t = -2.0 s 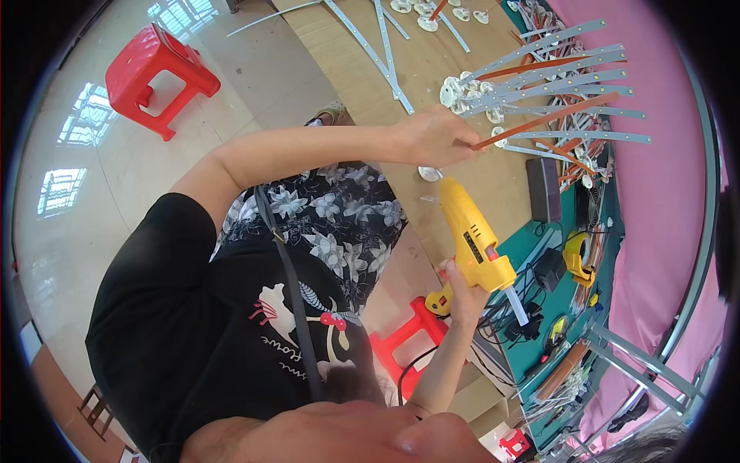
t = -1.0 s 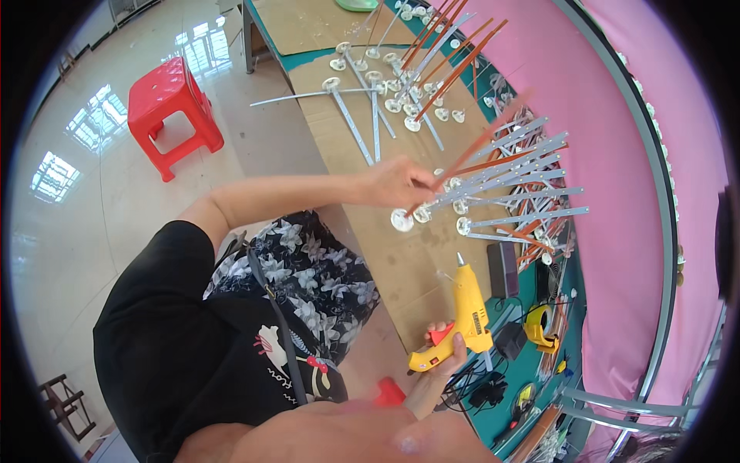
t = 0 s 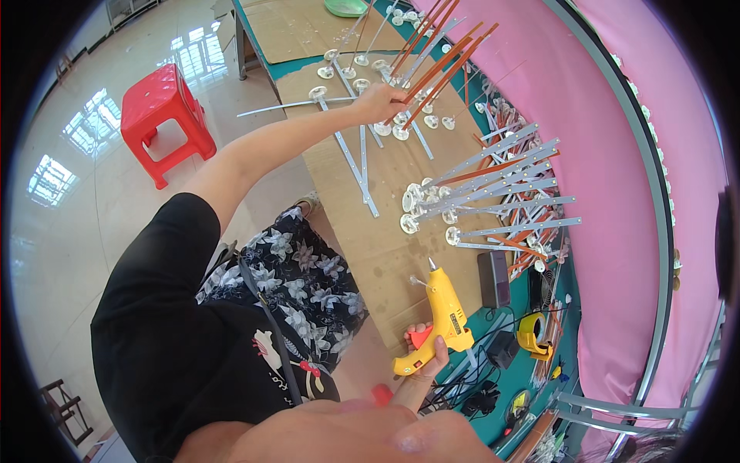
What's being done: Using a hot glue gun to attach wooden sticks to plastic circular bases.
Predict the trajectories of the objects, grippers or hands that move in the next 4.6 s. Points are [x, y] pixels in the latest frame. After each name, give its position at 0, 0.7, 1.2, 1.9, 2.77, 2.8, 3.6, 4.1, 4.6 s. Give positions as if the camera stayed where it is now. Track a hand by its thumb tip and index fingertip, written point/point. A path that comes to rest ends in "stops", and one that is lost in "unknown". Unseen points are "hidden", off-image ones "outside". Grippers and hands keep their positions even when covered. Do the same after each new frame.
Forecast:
orange and silver stick on white round base: [428, 79] [432, 73] [394, 131] stops
orange and silver stick on white round base: [481, 191] [481, 191] [484, 184] [478, 204] [473, 211] stops
left hand: [404, 109]/[407, 107] [397, 108]/[399, 94] [448, 214]/[455, 186] [444, 233]/[444, 224] [440, 237]/[441, 229] [441, 237]/[441, 229] [439, 236]/[440, 228] [439, 237]/[438, 229] [436, 244]/[441, 237]
right hand: [441, 338]/[429, 325] [442, 338]/[430, 325] [440, 336]/[428, 322] [422, 334]/[428, 321] [411, 331]/[418, 323] [411, 331]/[418, 323] [412, 331]/[418, 325] [413, 330]/[419, 325] [423, 338]/[428, 331]

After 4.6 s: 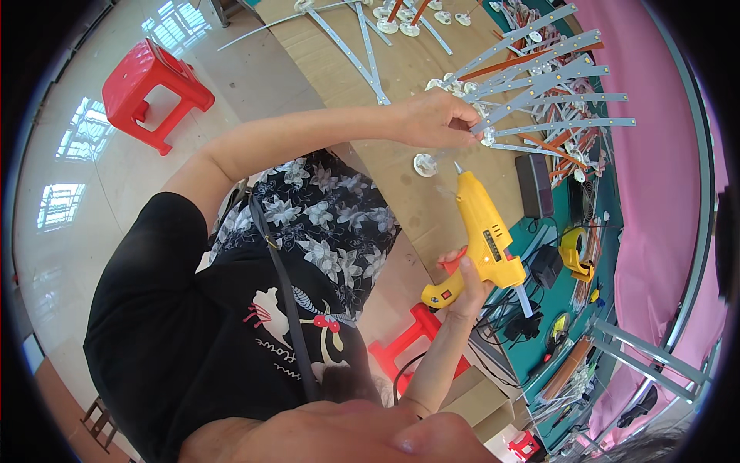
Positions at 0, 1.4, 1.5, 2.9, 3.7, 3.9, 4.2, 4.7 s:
yellow hot glue gun: [484, 231] [463, 225] [462, 225] [469, 226] [473, 227] [486, 228] [492, 225] [479, 220]
orange and silver stick on white round base: [509, 108] [512, 116] [512, 116] [510, 110] [508, 106] [502, 94] [492, 38] outside
left hand: [471, 144]/[475, 137] [461, 138]/[469, 139] [461, 138]/[470, 139] [458, 136]/[470, 136] [461, 136]/[472, 135] [460, 133]/[469, 131] [462, 84]/[469, 81] [475, 0]/[471, 2]
right hand: [463, 257]/[468, 248] [442, 250]/[450, 244] [442, 250]/[450, 244] [450, 255]/[458, 244] [456, 255]/[462, 246] [471, 260]/[472, 248] [482, 254]/[471, 240] [474, 250]/[461, 236]

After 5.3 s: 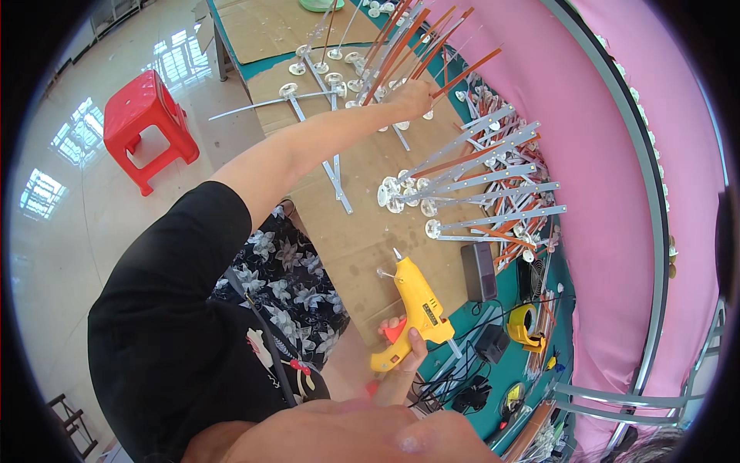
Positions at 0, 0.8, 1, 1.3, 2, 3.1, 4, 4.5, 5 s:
orange and silver stick on white round base: [451, 84] [414, 109] stops
orange and silver stick on white round base: [456, 142] [456, 142] [456, 142] [453, 143] [419, 141] [450, 190] stops
left hand: [429, 98]/[427, 99] [406, 171]/[415, 158] [421, 173]/[424, 161] [433, 161]/[435, 149] [396, 168]/[401, 162] [414, 222]/[416, 214] stops
right hand: [415, 332]/[402, 318] [414, 328]/[403, 315] [413, 329]/[402, 317] [413, 329]/[402, 317] [417, 331]/[406, 318] [388, 323]/[395, 317] [389, 323]/[396, 318] stops

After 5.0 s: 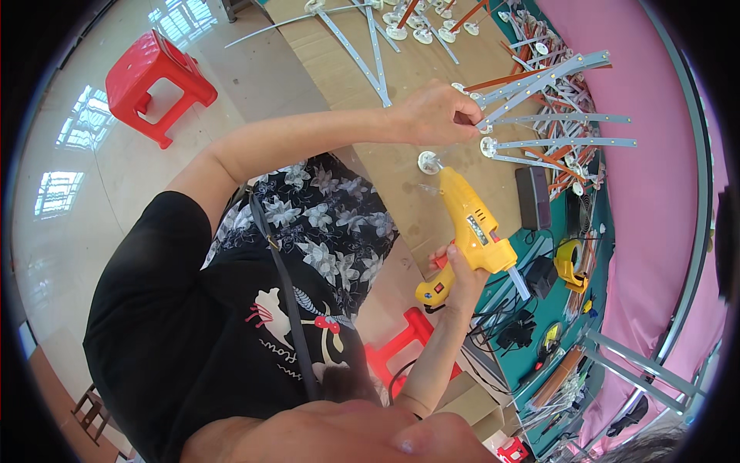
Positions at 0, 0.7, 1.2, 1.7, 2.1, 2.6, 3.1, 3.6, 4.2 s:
yellow hot glue gun: [472, 222] [478, 232] [468, 224] [457, 219] [459, 215] [458, 214] [461, 215] [464, 215] [469, 213]
orange and silver stick on white round base: [516, 101] [521, 134] [514, 117] [508, 109] stops
left hand: [471, 134]/[474, 127] [483, 157]/[486, 147] [476, 137]/[476, 132] [470, 132]/[465, 130] [471, 133]/[475, 128] stops

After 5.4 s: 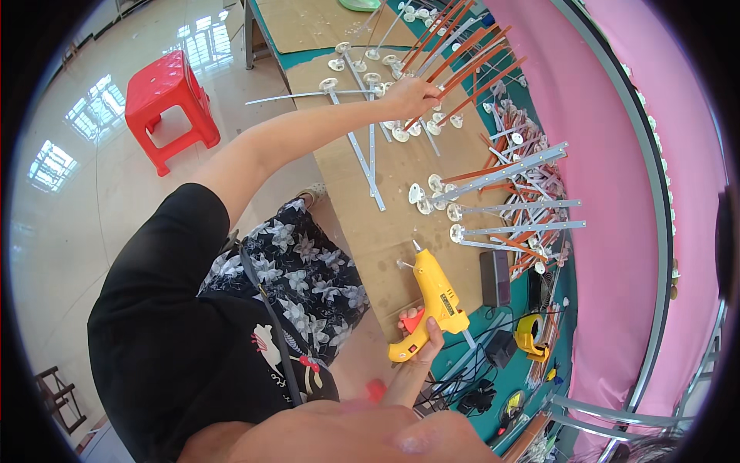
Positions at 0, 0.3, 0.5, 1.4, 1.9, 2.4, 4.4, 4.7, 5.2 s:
orange and silver stick on white round base: [456, 83] [455, 83] [457, 88] [436, 112] stops
orange and silver stick on white round base: [491, 176] [491, 176] [491, 176] [491, 176] [488, 173] [498, 169] [494, 157] [477, 184] [479, 200]
left hand: [437, 103]/[436, 100] [436, 105]/[436, 102] [437, 108]/[437, 98] [425, 158]/[432, 130] [439, 189]/[444, 185] [424, 197]/[433, 193] [433, 183]/[443, 182] [433, 206]/[437, 207] [435, 225]/[439, 221]
right hand: [431, 320]/[421, 309] [432, 320]/[421, 308] [433, 320]/[421, 309] [435, 320]/[422, 307] [433, 319]/[421, 307] [433, 319]/[420, 307] [434, 317]/[421, 306] [430, 318]/[420, 305] [406, 316]/[416, 304]

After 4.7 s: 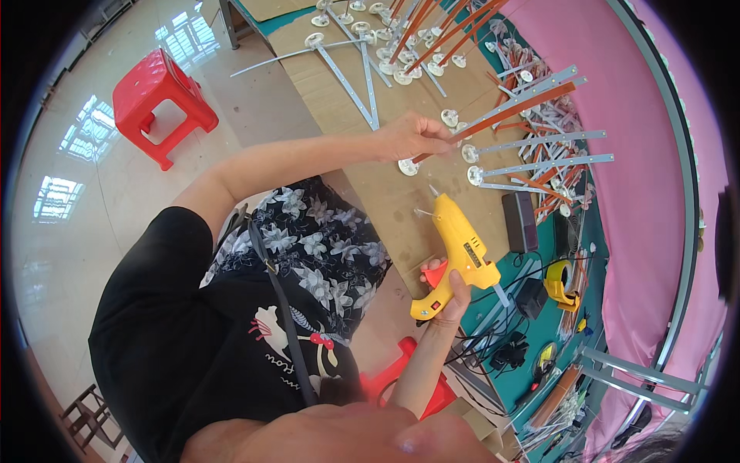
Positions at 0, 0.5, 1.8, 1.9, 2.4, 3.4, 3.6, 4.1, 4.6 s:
orange and silver stick on white round base: [493, 120] [497, 136] [492, 138] [492, 138] [490, 133] [488, 130] [488, 130] [490, 134] [489, 137]
left hand: [447, 149]/[452, 150] [451, 169]/[455, 165] [448, 166]/[451, 160] [448, 166]/[451, 160] [447, 164]/[449, 158] [445, 162]/[449, 155] [445, 161]/[450, 154] [444, 162]/[449, 158] [448, 168]/[454, 159]
right hand: [455, 272]/[444, 259] [429, 271]/[440, 257] [426, 265]/[435, 259] [426, 265]/[435, 259] [429, 264]/[437, 258] [434, 264]/[442, 257] [434, 264]/[442, 257] [441, 270]/[448, 263] [436, 270]/[443, 260]

